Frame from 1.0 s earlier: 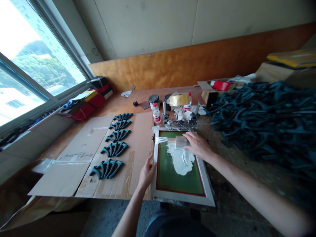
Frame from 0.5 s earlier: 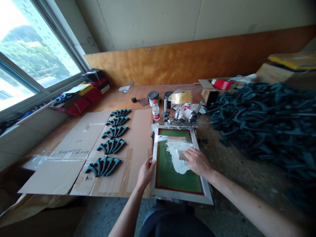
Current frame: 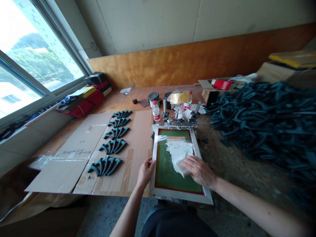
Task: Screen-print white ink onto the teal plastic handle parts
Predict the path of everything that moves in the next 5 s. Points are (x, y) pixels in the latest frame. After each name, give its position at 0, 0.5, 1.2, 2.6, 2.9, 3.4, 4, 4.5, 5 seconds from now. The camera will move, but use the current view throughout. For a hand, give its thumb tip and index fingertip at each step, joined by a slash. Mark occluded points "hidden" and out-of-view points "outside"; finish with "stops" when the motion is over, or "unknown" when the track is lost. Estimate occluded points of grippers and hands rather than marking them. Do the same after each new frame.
hinged green printing screen: (179, 163) (183, 159) (170, 117) (179, 163) (178, 162) (179, 162) (190, 116) stops
small squeegee: (184, 168) (182, 129) hidden (181, 139) (187, 168) (185, 152) hidden hidden hidden
teal plastic handle: hidden hidden (165, 166) (139, 167) stops
teal plastic handle: hidden hidden hidden hidden hidden hidden (185, 160) (141, 169) (141, 170)
left hand: (154, 160)/(154, 158) (147, 146)/(151, 147) (165, 162)/(169, 169) (153, 164)/(150, 155) (153, 164)/(152, 158) (153, 163)/(151, 156) (142, 121)/(149, 121) (139, 163)/(142, 171) (139, 161)/(138, 167)
right hand: (190, 167)/(183, 167) (197, 128)/(196, 122) (185, 167)/(184, 168) (187, 142)/(186, 134) (190, 164)/(188, 168) (184, 156)/(179, 152) (188, 159)/(192, 160) (236, 152)/(229, 151) (233, 151)/(226, 148)

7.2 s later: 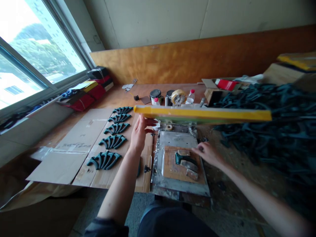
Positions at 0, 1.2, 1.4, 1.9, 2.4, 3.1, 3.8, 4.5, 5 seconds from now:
hinged green printing screen: (193, 117) (189, 112) (189, 112) (179, 160) (178, 160) (181, 158) (194, 112) (194, 112) (195, 127)
small squeegee: hidden hidden hidden (185, 134) (185, 168) (184, 131) hidden hidden (187, 114)
teal plastic handle: (184, 159) hidden hidden (128, 170) stops
teal plastic handle: hidden (214, 152) (184, 162) hidden hidden hidden (171, 165) (126, 175) (124, 177)
teal plastic handle: hidden hidden hidden hidden hidden hidden hidden (222, 150) (183, 158)
right hand: (196, 147)/(199, 148) (213, 154)/(212, 151) (187, 162)/(181, 159) (200, 141)/(198, 135) (190, 165)/(187, 169) (191, 127)/(192, 116) (181, 166)/(181, 165) (223, 154)/(223, 149) (196, 158)/(188, 153)

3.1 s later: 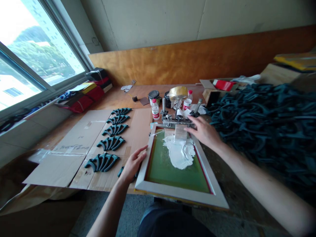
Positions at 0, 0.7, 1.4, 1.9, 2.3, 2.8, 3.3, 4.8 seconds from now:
hinged green printing screen: (178, 160) (188, 113) (188, 113) (189, 129) (174, 162) (174, 162) (178, 161) (181, 113)
small squeegee: (181, 132) hidden hidden (182, 115) (177, 142) (176, 166) (180, 132) hidden
teal plastic handle: hidden (168, 167) (123, 178) (121, 179) (118, 180) stops
teal plastic handle: hidden hidden (220, 150) (180, 160) hidden hidden hidden (116, 187)
left hand: (146, 152)/(147, 148) (166, 166)/(170, 171) (124, 170)/(126, 180) (133, 122)/(146, 125) (149, 164)/(146, 155) (150, 164)/(147, 157) (144, 151)/(146, 147) (119, 181)/(123, 190)
right hand: (188, 128)/(188, 117) (178, 168)/(178, 167) (221, 154)/(220, 149) (194, 160)/(186, 154) (181, 145)/(181, 140) (186, 165)/(180, 166) (185, 130)/(186, 121) (168, 175)/(168, 175)

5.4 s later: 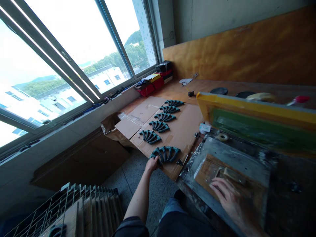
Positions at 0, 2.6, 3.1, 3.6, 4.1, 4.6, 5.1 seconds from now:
left hand: (158, 155)/(158, 163) outside unknown

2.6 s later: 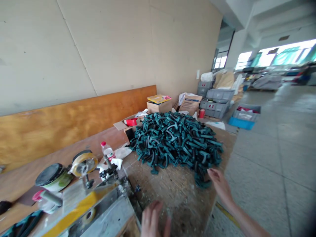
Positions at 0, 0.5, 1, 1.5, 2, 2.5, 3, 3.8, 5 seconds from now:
pile of teal plastic handles: (175, 142) (175, 142) (180, 142) (186, 139) (186, 138) (188, 136) (185, 134) (182, 132) (184, 137)
left hand: (178, 213)/(175, 198) (221, 167)/(217, 158) (219, 162)/(215, 154) (216, 166)/(216, 172) (202, 169)/(204, 166) (208, 160)/(196, 171) (189, 169)/(188, 174) (163, 167)/(164, 166) (181, 195)/(170, 200)
right hand: (209, 170)/(209, 170) (216, 149)/(215, 151) (214, 146)/(216, 150) (222, 144)/(221, 146) (213, 142)/(210, 146) (212, 148)/(212, 154) (206, 151)/(208, 158) (188, 160)/(188, 166) (211, 158)/(204, 155)

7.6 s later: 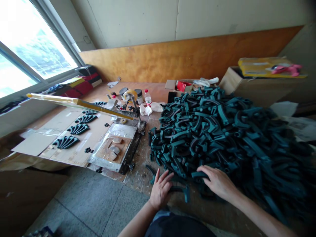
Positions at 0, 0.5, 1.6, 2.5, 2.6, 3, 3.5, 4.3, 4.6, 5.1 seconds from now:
hinged green printing screen: (83, 107) (83, 107) (83, 107) (106, 145) (108, 145) (113, 146) (114, 146) (116, 106) stops
small squeegee: hidden hidden hidden (111, 126) (110, 127) (114, 133) (105, 142) hidden hidden hidden
teal plastic handle: (199, 174) (195, 151) (112, 144) hidden hidden hidden hidden (114, 144) (104, 142) (88, 144)
pile of teal plastic handles: (225, 138) (214, 138) (106, 118) stops
left hand: (172, 188)/(172, 186) (166, 148)/(164, 138) (79, 141)/(84, 142) (85, 139)/(93, 136) unknown
right hand: (207, 177)/(198, 172) (190, 151)/(194, 148) (115, 145)/(113, 143) (115, 129)/(118, 121) (111, 130)/(112, 124) (114, 136)/(114, 136) (107, 145)/(105, 146) (120, 137)/(124, 138) (104, 145)/(106, 145) (159, 136)/(157, 135)

